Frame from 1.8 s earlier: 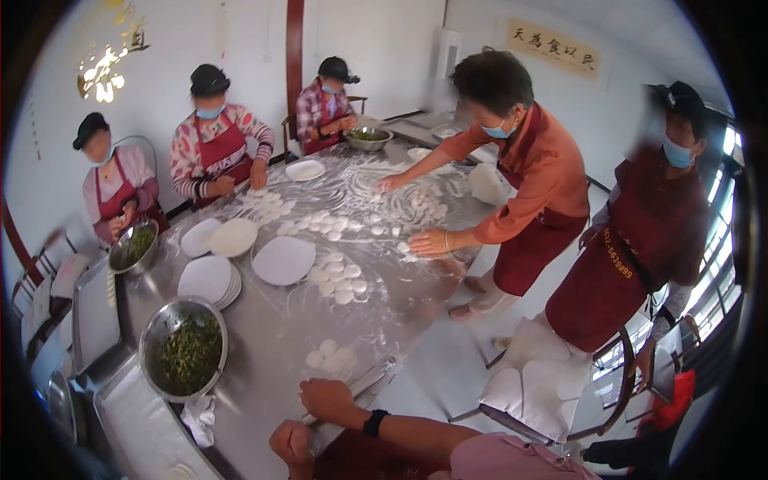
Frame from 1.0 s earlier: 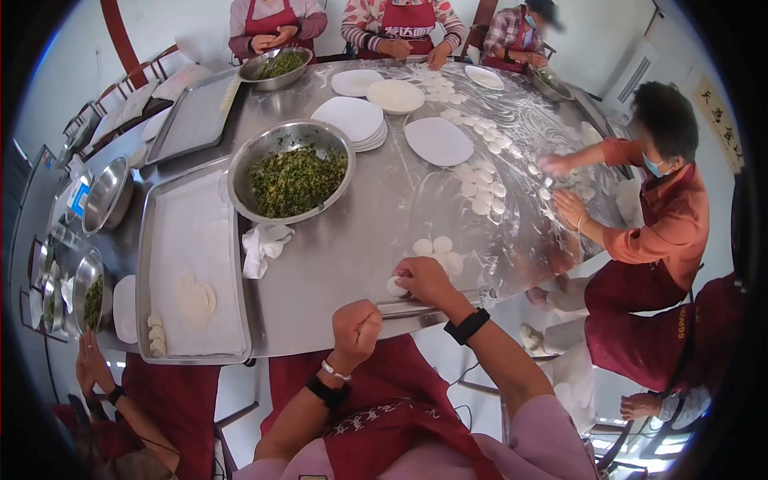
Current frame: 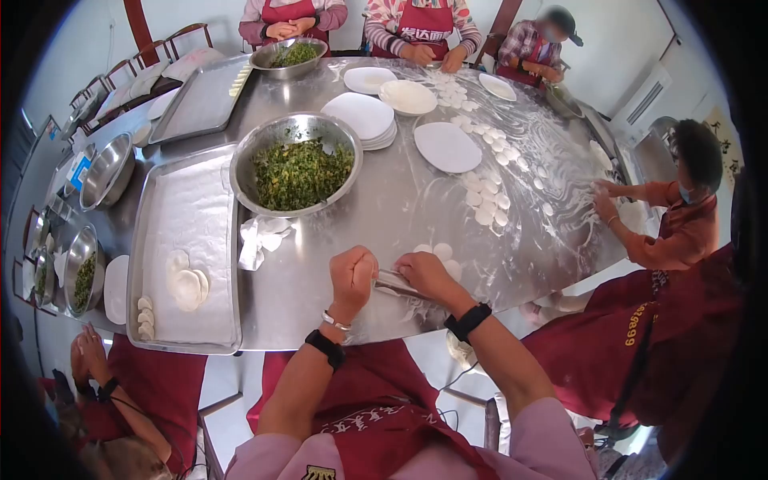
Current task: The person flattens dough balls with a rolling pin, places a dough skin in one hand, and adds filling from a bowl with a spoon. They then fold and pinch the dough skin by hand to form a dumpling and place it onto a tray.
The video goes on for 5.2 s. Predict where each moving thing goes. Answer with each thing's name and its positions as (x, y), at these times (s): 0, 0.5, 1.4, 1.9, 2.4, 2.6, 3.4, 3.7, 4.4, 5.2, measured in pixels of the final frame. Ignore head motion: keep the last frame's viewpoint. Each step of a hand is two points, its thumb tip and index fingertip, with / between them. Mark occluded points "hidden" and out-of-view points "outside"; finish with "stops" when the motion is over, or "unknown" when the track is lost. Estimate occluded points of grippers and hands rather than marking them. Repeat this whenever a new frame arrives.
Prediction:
steel rolling pin: (404, 289) (404, 299) (413, 326) (409, 327) (409, 318) (410, 331) (413, 305) (419, 332) (435, 328) (430, 310)
round dough skin: (391, 283) (391, 289) (385, 292) (383, 298) (384, 295) (380, 297) (385, 294) (379, 296) (310, 319) (299, 325)
left hand: (366, 263)/(369, 278) (364, 282)/(369, 295) (371, 338)/(371, 345) (370, 333)/(371, 341) (366, 319)/(369, 328) (369, 334)/(371, 342) (363, 290)/(369, 303) (374, 337)/(373, 345) (310, 312)/(308, 308) (295, 318)/(293, 314)
right hand: (397, 274)/(399, 273) (399, 280)/(398, 276) (392, 283)/(394, 282) (384, 284)/(387, 279) (383, 284)/(386, 280) (385, 286)/(386, 283) (386, 280)/(388, 278) (381, 279)/(383, 276) (359, 317)/(357, 297) (349, 310)/(358, 285)

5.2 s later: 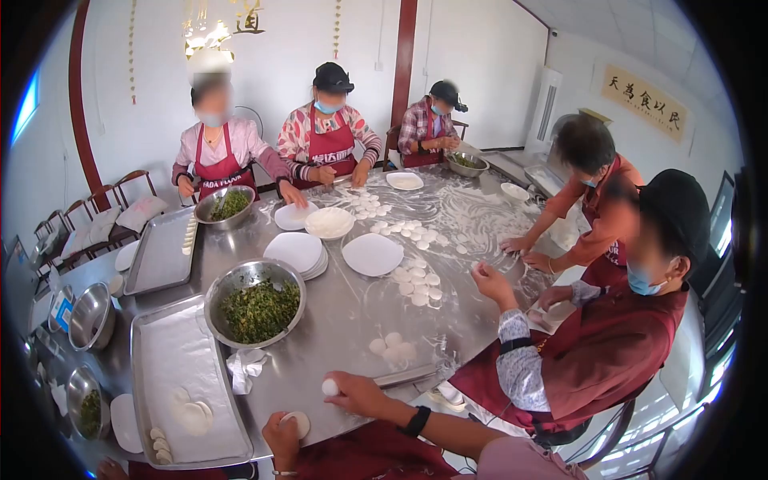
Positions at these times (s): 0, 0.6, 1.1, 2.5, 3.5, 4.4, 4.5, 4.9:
steel rolling pin: (386, 380) (443, 320) (471, 324) (492, 319) stops
round dough skin: (295, 425) (295, 426) (293, 425) (229, 456) (219, 468) (314, 477) (318, 479) (326, 472)
left hand: (290, 420)/(287, 417) (287, 420)/(289, 418) (289, 421)/(287, 418) (239, 459)/(240, 456) (218, 461)/(213, 452) (309, 474)/(307, 464) (314, 473)/(310, 461) (323, 472)/(319, 462)
right hand: (326, 399)/(327, 380) (430, 263)/(444, 258) (484, 296)/(493, 284) (370, 289)/(369, 289) (424, 441)/(422, 437) (320, 475)/(317, 466) (320, 473)/(319, 465) (325, 462)/(323, 456)

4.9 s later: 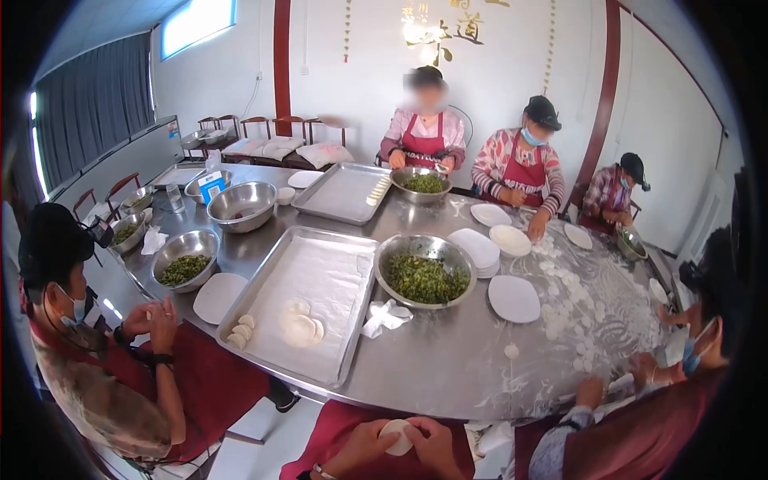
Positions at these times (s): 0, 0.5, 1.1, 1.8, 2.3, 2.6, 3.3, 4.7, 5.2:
round dough skin: (397, 437) (399, 434) (399, 434) (401, 432) (395, 433) (397, 429) (386, 383) stops
large steel bowl of green filling: (425, 271) (425, 271) (425, 271) (425, 271) (425, 271) (425, 271) (425, 271) (426, 282) (433, 318)
left hand: (397, 435)/(398, 425) (398, 434)/(402, 432) (394, 432)/(397, 431) (397, 425)/(399, 423) (392, 427)/(393, 426) (395, 426)/(396, 421) (380, 385)/(383, 379) (383, 388)/(385, 382) (384, 390)/(384, 385)
right hand: (408, 426)/(408, 421) (405, 426)/(406, 421) (407, 427)/(406, 422) (406, 429)/(404, 424) (403, 433)/(403, 426) (408, 429)/(407, 425) (415, 348)/(412, 349) (435, 316)/(433, 321) (446, 361)/(442, 368)

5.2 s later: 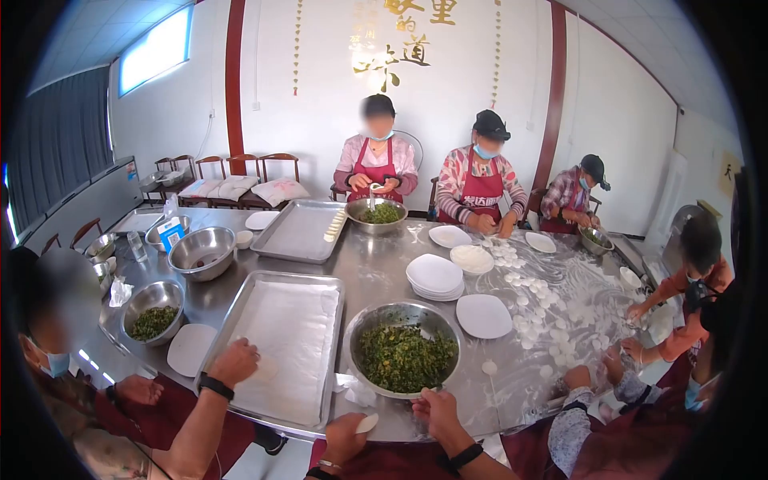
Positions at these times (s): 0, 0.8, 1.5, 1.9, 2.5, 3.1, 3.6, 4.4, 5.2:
round dough skin: (366, 424) (353, 430) (340, 436) (351, 418) (370, 414) (370, 416) (369, 417) (353, 437) (358, 429)
large steel bowl of green filling: (404, 349) (413, 384) stops
metal spoon: hidden hidden (454, 415) (455, 411) (457, 372) (455, 355) (459, 384) (466, 386) (459, 357)
left hand: (367, 426)/(367, 421) (359, 402)/(363, 391) (336, 431)/(344, 426) (343, 409)/(356, 411) (364, 404)/(378, 407) (364, 406)/(376, 411) (363, 406)/(376, 411) (343, 413)/(356, 432) (360, 404)/(363, 419)
right hand: (425, 390)/(421, 397) (443, 428)/(442, 433) (453, 432)/(451, 435) (458, 422)/(466, 409) (479, 367)/(478, 364) (480, 341)/(480, 343) (480, 382)/(480, 381) (487, 377)/(488, 378) (489, 353)/(488, 353)

